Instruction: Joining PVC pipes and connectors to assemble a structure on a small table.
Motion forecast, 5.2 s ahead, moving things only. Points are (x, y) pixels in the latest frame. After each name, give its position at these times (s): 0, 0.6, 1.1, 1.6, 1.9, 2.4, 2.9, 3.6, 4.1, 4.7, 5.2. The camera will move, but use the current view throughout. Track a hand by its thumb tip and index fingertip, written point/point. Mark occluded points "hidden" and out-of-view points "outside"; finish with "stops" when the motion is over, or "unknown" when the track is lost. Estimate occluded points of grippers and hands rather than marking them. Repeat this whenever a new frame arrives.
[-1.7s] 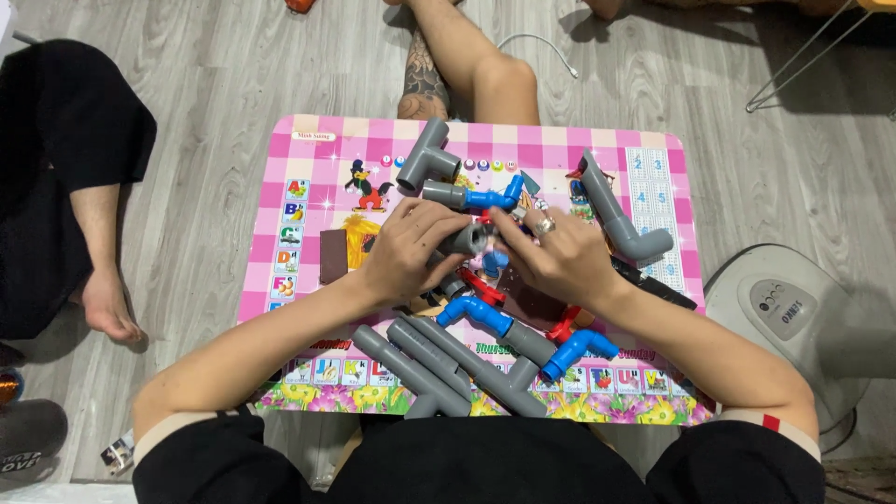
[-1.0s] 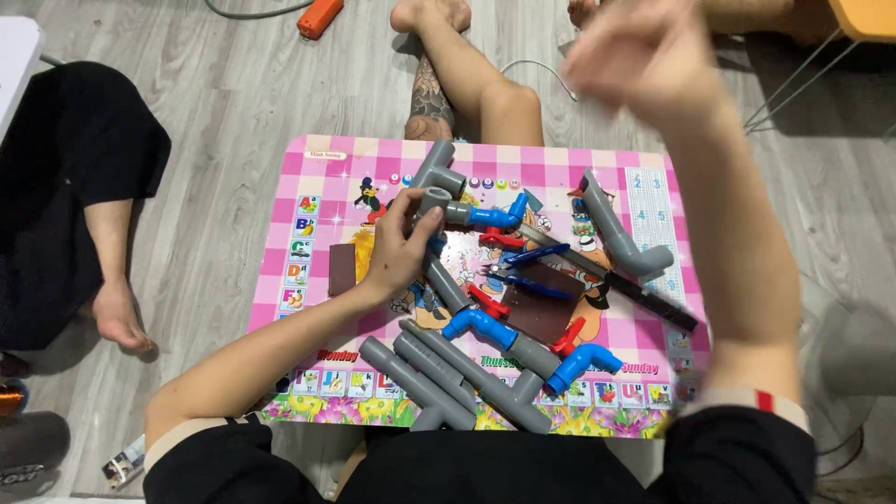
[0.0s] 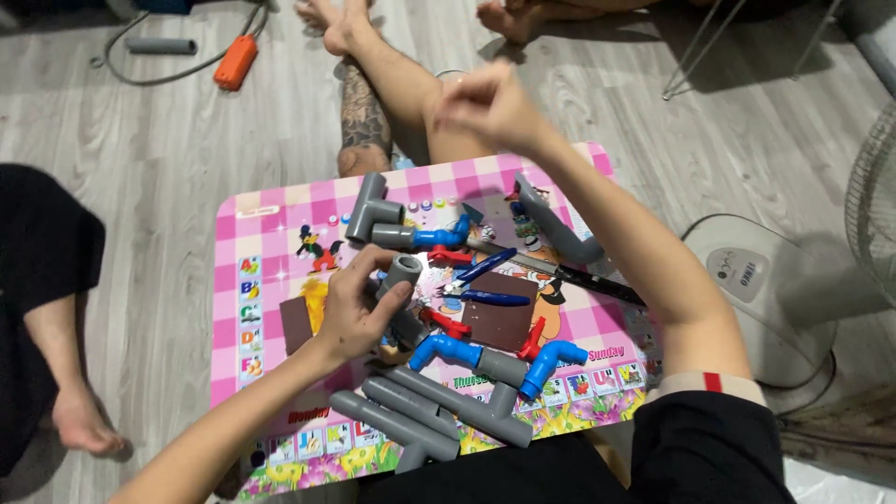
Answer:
gray PVC pipe assembly with rough open end: (399, 291) (412, 278) (392, 262) (395, 256) (392, 253) (392, 254) (395, 258) (396, 263) (399, 262) (402, 268) (402, 270)
blue-handled cutting pliers: (482, 281) (473, 280) (481, 254) (503, 212) (496, 220) (487, 233) (485, 224) (480, 230) (473, 234) (464, 244) (458, 245)
left hand: (403, 283)/(402, 259) (413, 263)/(416, 230) (381, 246)/(378, 206) (400, 236)/(374, 193) (393, 235)/(380, 206) (392, 237)/(381, 207) (400, 242)/(388, 209) (405, 241)/(390, 209) (419, 250)/(406, 220) (421, 255)/(411, 229) (424, 259)/(417, 230)
right hand: (450, 120)/(445, 128) (488, 303)/(472, 284) (489, 277)/(476, 255) (502, 230)/(497, 206) (496, 245)/(489, 217) (487, 254)/(481, 229) (483, 246)/(479, 222) (483, 252)/(476, 226) (468, 251)/(461, 211) (456, 253)/(447, 216) (454, 255)/(449, 223)

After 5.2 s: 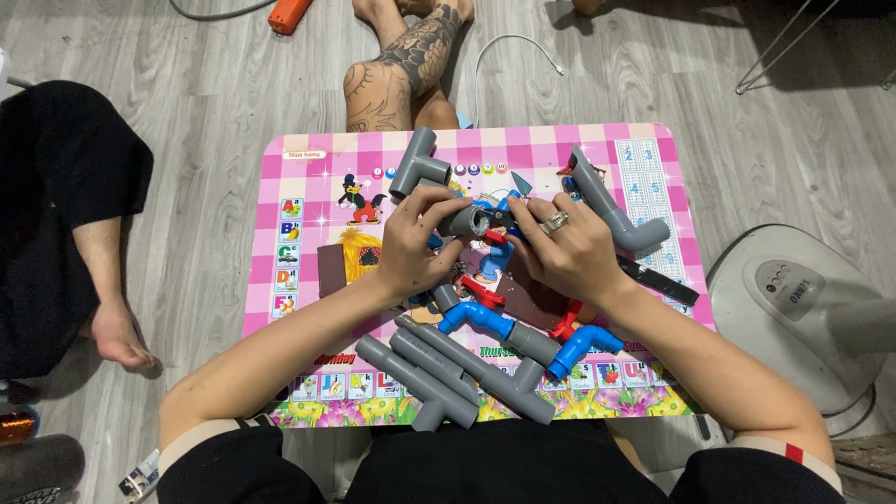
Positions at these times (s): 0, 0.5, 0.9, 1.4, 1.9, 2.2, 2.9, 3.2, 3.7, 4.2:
blue-handled cutting pliers: (512, 220) (515, 221) (510, 221) (518, 219) (506, 224) (512, 240) (508, 237) (496, 232) (517, 224) (512, 216)
left hand: (476, 230)/(474, 199) (477, 232)/(474, 196) (476, 232)/(476, 197) (473, 231)/(472, 196) (470, 239)/(471, 206) (466, 252)/(471, 209) (456, 244)/(456, 202) (450, 235)/(454, 192) (465, 237)/(468, 198) (473, 238)/(475, 199)
right hand: (509, 229)/(508, 195) (510, 230)/(505, 189) (515, 233)/(510, 205) (511, 229)/(505, 192) (509, 239)/(507, 212) (513, 243)/(504, 211) (502, 242)/(497, 208) (486, 248)/(483, 211) (504, 227)/(500, 194) (512, 225)/(502, 200)

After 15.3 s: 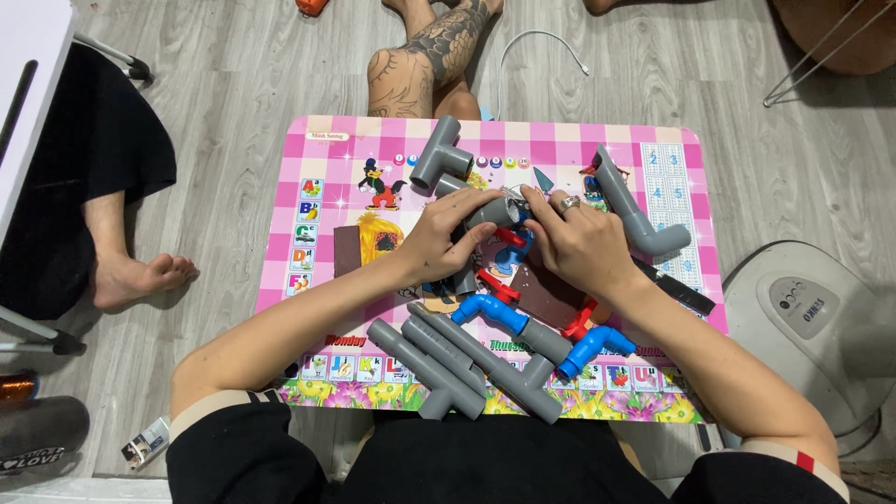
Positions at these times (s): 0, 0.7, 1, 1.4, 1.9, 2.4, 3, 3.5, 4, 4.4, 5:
gray PVC pipe assembly with rough open end: (487, 223) (488, 225) (489, 224) (485, 224) (489, 227) (492, 227) (479, 222) (478, 226) (482, 226) (483, 225) (475, 241)
blue-handled cutting pliers: (528, 210) (536, 211) (535, 213) (540, 207) (540, 212) (539, 213) (557, 214) (537, 217) (536, 221) (532, 221) (515, 240)
left hand: (491, 222)/(504, 191) (501, 232)/(508, 192) (496, 228)/(507, 192) (492, 227)/(506, 193) (497, 234)/(508, 196) (497, 230)/(512, 196) (476, 212)/(501, 182) (490, 225)/(497, 193) (491, 226)/(499, 194) (489, 224)/(504, 192) (494, 241)/(495, 217)
right hand: (528, 217)/(526, 186) (527, 216)/(525, 181) (530, 222)/(526, 186) (548, 218)/(526, 196) (532, 221)/(530, 182) (532, 221)/(534, 188) (551, 228)/(546, 187) (533, 226)/(523, 188) (531, 230)/(521, 191) (530, 233)/(522, 197) (524, 247)/(515, 213)

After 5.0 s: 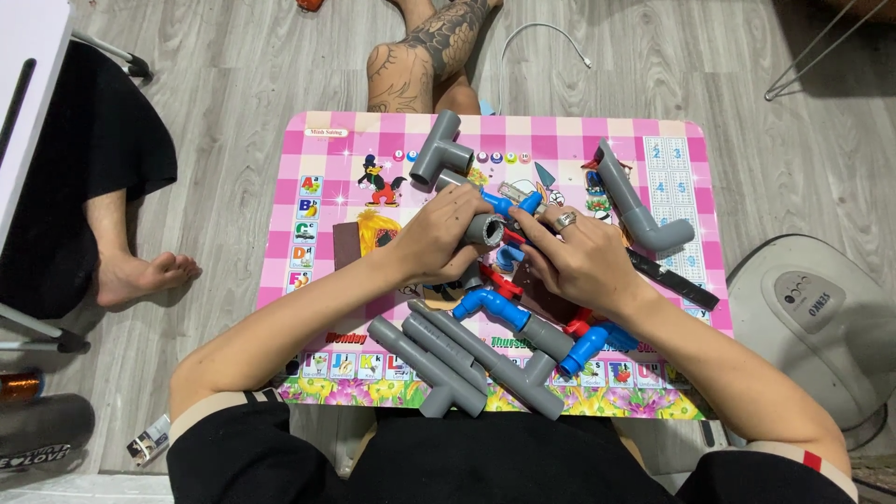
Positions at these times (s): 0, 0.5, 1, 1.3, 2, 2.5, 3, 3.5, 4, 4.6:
blue-handled cutting pliers: (515, 238) (514, 238) (540, 233) (527, 231) stops
left hand: (494, 239)/(495, 215) (489, 254)/(492, 237) (489, 228)/(488, 195) (494, 230)/(493, 199) (494, 234)/(492, 204) (502, 240)/(502, 206) stops

